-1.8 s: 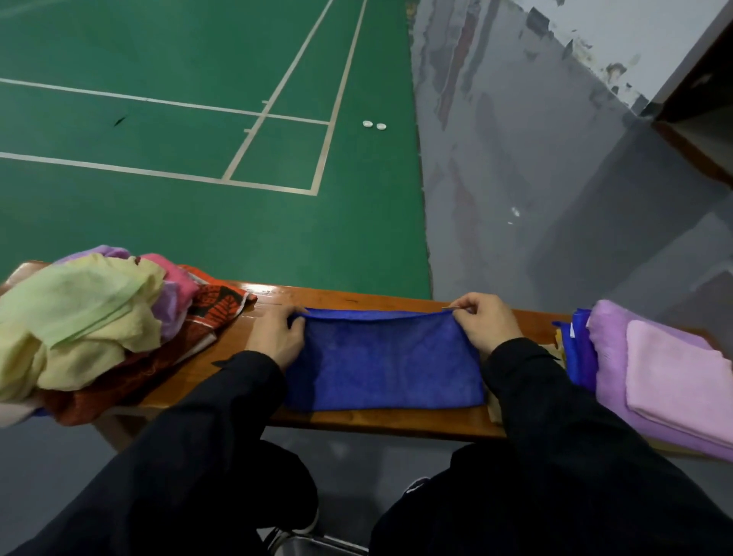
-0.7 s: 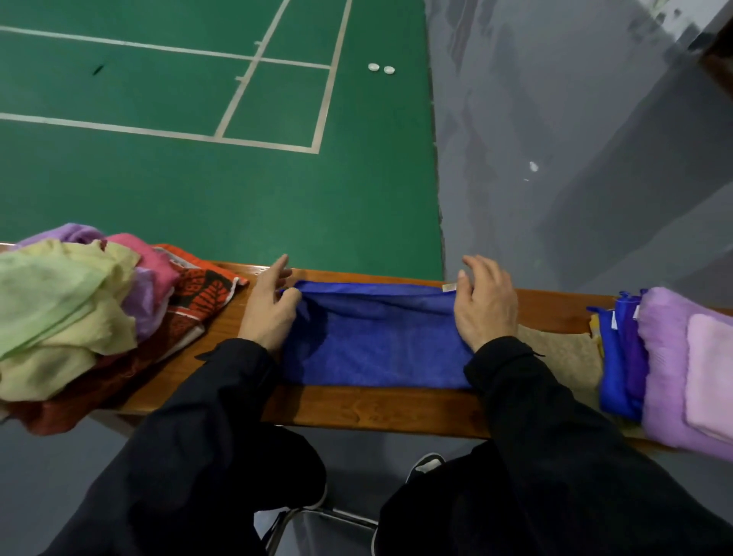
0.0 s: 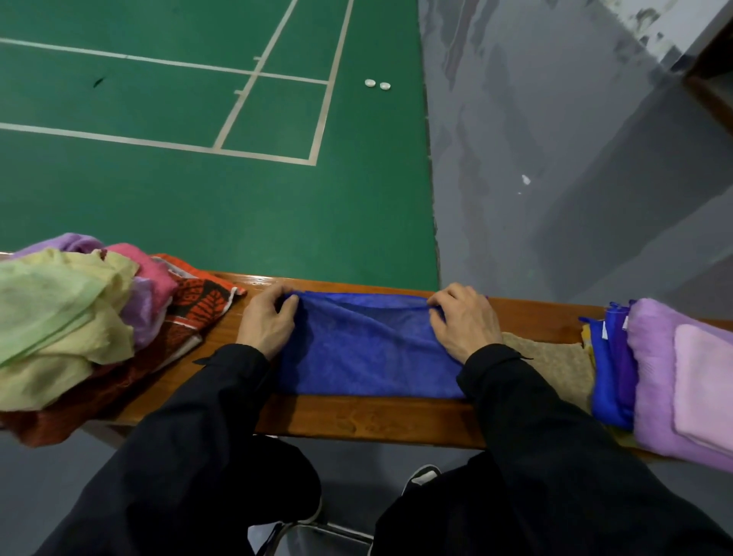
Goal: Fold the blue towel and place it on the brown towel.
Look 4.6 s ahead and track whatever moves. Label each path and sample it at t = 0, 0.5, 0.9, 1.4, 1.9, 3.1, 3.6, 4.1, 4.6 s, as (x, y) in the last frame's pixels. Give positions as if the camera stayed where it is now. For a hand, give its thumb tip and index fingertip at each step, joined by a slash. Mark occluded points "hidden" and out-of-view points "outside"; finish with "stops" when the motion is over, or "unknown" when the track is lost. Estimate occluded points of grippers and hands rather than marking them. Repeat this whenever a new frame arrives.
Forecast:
blue towel: (369, 346) (368, 346) (367, 340) (365, 334) (383, 337) (343, 380) (377, 389) (380, 362) (395, 377)
left hand: (292, 298)/(300, 301) (302, 311)/(306, 300) (300, 287)/(298, 285) (294, 287)/(287, 262) (380, 343)/(365, 298) (259, 384)/(236, 381) (328, 351)/(311, 313) (466, 395)/(442, 350) (394, 379)/(356, 346)
right hand: (437, 310)/(436, 308) (438, 300)/(440, 302) (441, 299)/(441, 301) (439, 295)/(442, 298) (447, 270)/(453, 254) (422, 377)/(429, 335) (473, 359)/(485, 327) (485, 360)/(497, 326) (428, 375)/(428, 342)

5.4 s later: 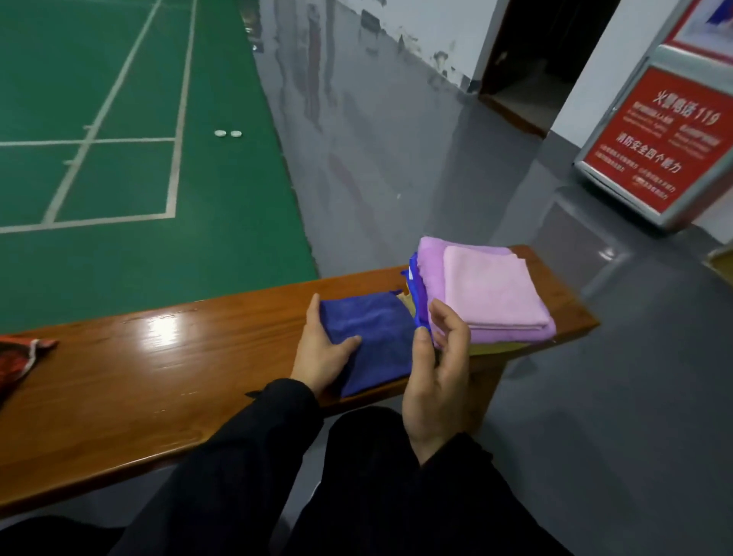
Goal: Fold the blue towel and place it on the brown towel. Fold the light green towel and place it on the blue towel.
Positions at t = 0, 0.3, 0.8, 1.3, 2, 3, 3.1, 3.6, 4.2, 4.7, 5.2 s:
light green towel: (0, 0) (0, 0) (0, 0) outside outside (95, 263) (104, 276) (147, 242) (130, 407) (159, 367) (181, 338)
left hand: (361, 341)/(316, 300) (373, 342)/(336, 295) (217, 358)/(231, 362) outside outside outside outside outside (92, 484)/(107, 474) (85, 369)/(75, 395) (115, 319)/(116, 328)
right hand: (429, 327)/(437, 302) (399, 334)/(409, 310) (227, 352)/(225, 358) (31, 435)/(19, 444) outside (109, 177)/(118, 217) (124, 169)/(132, 208) (224, 115)/(216, 130) (285, 418)/(282, 413) (266, 307)/(266, 311) (266, 283)/(268, 288)

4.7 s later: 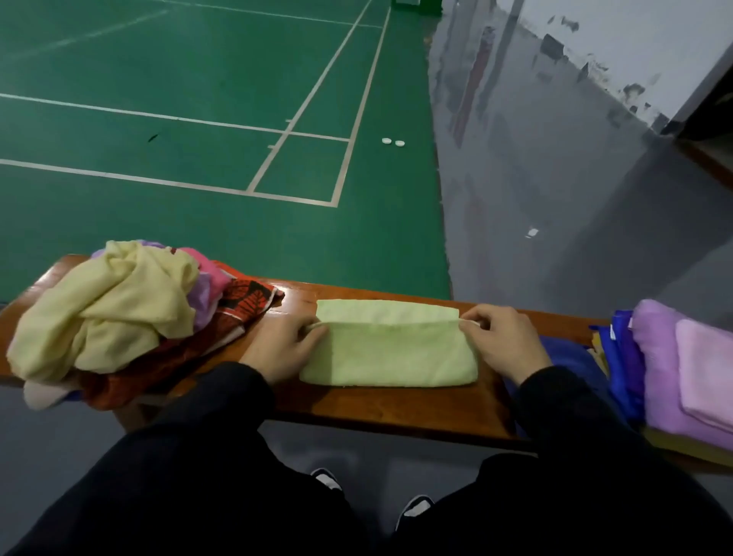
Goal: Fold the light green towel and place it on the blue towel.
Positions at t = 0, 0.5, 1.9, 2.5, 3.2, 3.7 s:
light green towel: (389, 346) (387, 328) (386, 360) (429, 363) (429, 363) (599, 348)
left hand: (324, 325)/(310, 343) (332, 289)/(328, 296) (323, 357)/(308, 355) (396, 322)/(391, 285) (431, 360)/(402, 326) (591, 326)/(585, 289)
right hand: (464, 320)/(460, 324) (451, 295)/(449, 300) (435, 366)/(440, 336) (491, 356)/(493, 333) (447, 372)/(445, 348) (718, 367)/(725, 343)

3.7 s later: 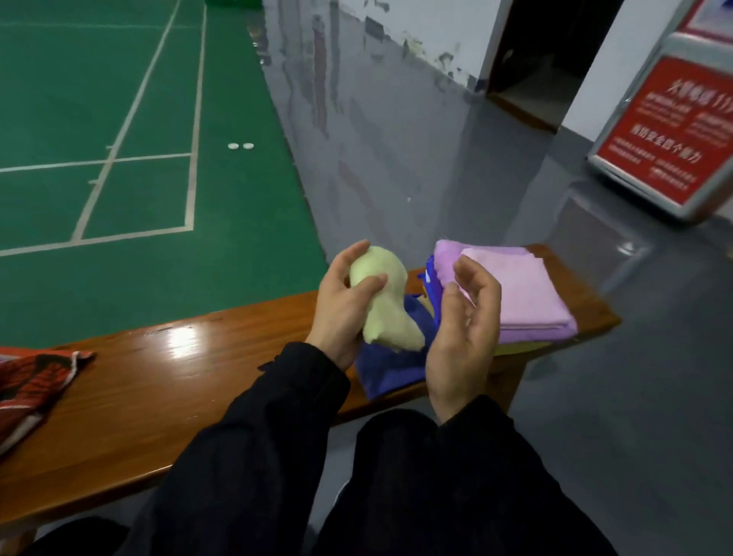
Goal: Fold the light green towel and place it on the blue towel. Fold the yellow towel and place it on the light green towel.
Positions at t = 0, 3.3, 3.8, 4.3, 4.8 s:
light green towel: (387, 300) outside stops
yellow towel with red stripes: hidden hidden (197, 337) (217, 338) (210, 285)

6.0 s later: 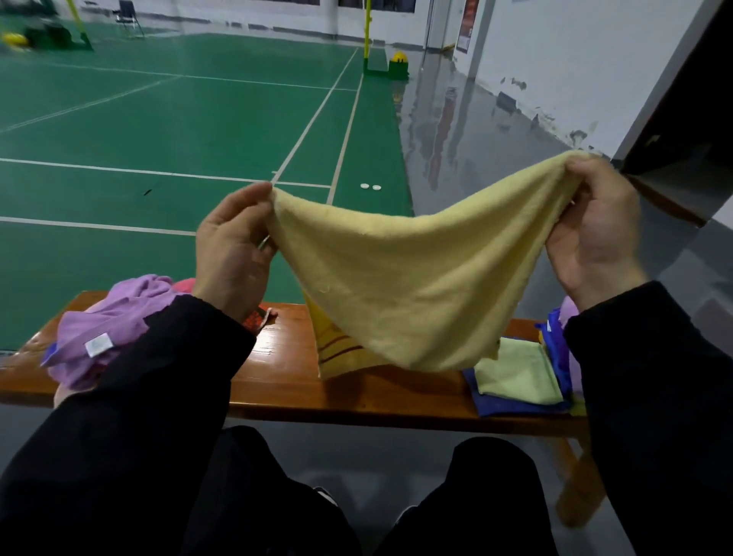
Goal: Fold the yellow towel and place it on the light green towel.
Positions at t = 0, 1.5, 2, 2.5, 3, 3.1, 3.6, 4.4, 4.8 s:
yellow towel with red stripes: (415, 281) (394, 298) (409, 276) (404, 267) (369, 318) (363, 342) (352, 331) (354, 352) (355, 352)
left hand: (275, 209)/(273, 190) (276, 228)/(280, 214) (285, 207)/(286, 182) (229, 170)/(209, 130) (286, 231)/(269, 222) (289, 282)/(277, 268) (308, 361)/(307, 354) (303, 392)/(292, 389) (302, 399)/(295, 392)
right hand: (566, 162)/(574, 169) (529, 182)/(527, 197) (569, 183)/(574, 194) (603, 185)/(593, 200) (445, 223)/(448, 220) (430, 264)/(448, 254) (404, 343)/(399, 335) (427, 373)/(414, 364) (428, 376)/(418, 363)

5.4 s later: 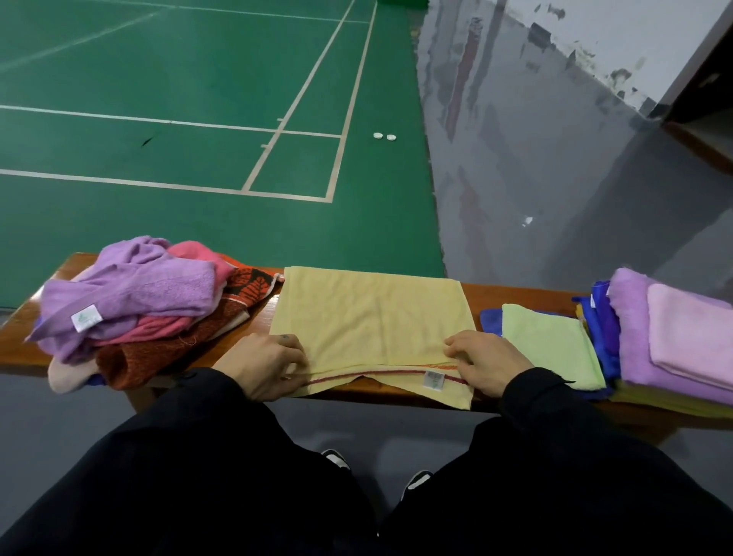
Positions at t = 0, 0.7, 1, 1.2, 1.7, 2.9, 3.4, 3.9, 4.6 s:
left hand: (310, 380)/(301, 371) (267, 327)/(263, 315) (262, 366)/(261, 358) (258, 369)/(264, 353) (288, 375)/(294, 361) (293, 376)/(289, 373) (274, 338)/(276, 336) (267, 396)/(270, 389) (292, 325)/(272, 322)
right hand: (455, 357)/(445, 348) (455, 316)/(451, 313) (435, 370)/(432, 368) (434, 385)/(427, 373) (429, 398)/(424, 390) (424, 377)/(425, 372) (435, 343)/(438, 344) (433, 398)/(436, 395) (439, 332)/(464, 320)

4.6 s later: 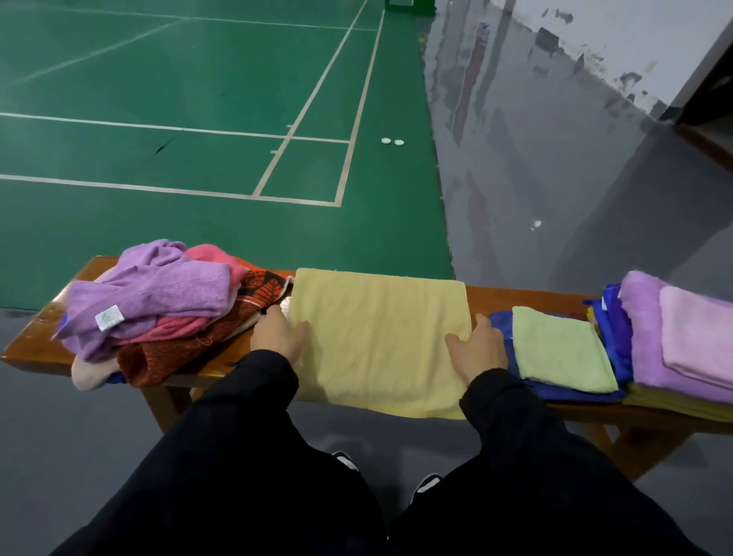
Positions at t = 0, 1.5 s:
yellow towel with red stripes: (379, 340) (403, 293)
left hand: (305, 326)/(286, 323) (240, 240)/(239, 238)
right hand: (450, 334)/(475, 322) (573, 266)/(572, 254)

